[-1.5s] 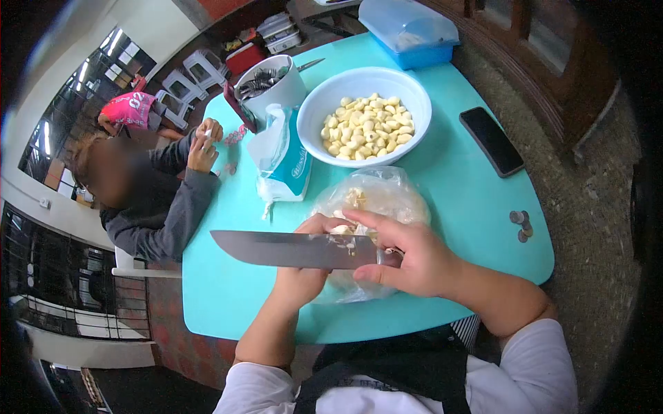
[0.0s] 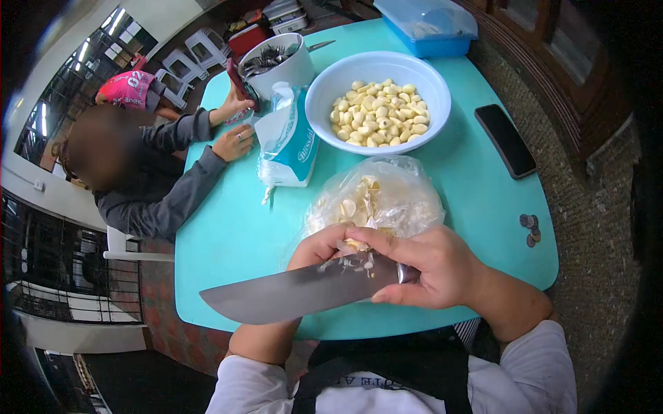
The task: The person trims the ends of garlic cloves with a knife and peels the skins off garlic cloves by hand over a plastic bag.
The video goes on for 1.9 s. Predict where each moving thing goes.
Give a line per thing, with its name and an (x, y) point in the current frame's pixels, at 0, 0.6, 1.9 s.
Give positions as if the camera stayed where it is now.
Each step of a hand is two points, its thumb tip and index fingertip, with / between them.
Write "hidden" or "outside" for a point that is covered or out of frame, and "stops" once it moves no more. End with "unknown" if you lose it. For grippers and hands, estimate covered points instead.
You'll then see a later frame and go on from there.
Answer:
large kitchen knife: (326, 286) (318, 274) (345, 187)
garlic clove: (356, 244) hidden (355, 231)
left hand: (361, 263)/(367, 235) (354, 255)/(368, 241) (361, 244)/(344, 218)
right hand: (379, 297)/(361, 226) (377, 290)/(360, 229) (401, 232)/(364, 229)

